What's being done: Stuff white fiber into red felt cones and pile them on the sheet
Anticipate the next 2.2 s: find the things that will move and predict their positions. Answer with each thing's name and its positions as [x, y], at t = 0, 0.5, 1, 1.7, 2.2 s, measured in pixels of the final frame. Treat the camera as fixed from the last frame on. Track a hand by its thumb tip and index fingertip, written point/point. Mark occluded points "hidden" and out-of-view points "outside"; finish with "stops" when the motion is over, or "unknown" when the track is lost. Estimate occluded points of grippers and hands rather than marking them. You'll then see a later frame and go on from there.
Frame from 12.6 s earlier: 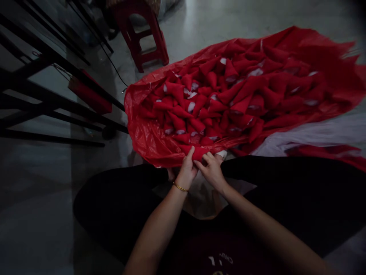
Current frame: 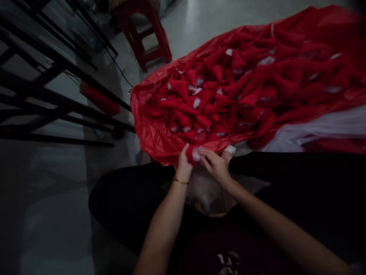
red felt cone: [192, 154] [196, 153] [186, 145] [194, 147] [195, 151]
white fiber tuft: [197, 154] [199, 153] [192, 146] hidden hidden
right hand: [202, 159]/[198, 155] [201, 157]/[200, 144] [208, 154]/[203, 150] [202, 149]/[198, 149] [199, 159]/[193, 149]

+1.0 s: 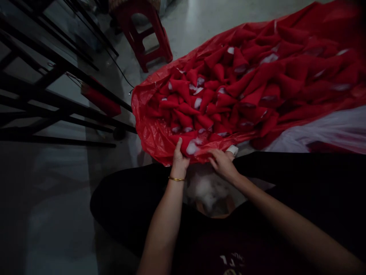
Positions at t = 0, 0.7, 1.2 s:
red felt cone: [188, 146] [196, 148] [196, 152]
left hand: [182, 138]/[186, 137] [199, 145]/[198, 142] [194, 143]/[195, 141]
right hand: [209, 155]/[205, 151] [203, 150]/[200, 149] [201, 160]/[194, 150]

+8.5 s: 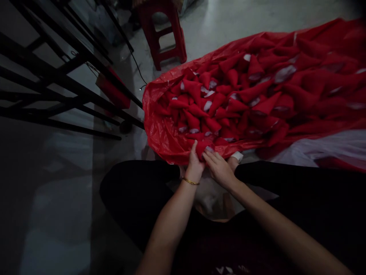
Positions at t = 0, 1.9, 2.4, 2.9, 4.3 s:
red felt cone: [202, 149] [212, 149] [206, 151] [200, 153] [189, 140]
left hand: [198, 142]/[200, 141] [214, 144]/[213, 144] unknown
right hand: [209, 163]/[200, 155] [215, 154]/[216, 152] unknown

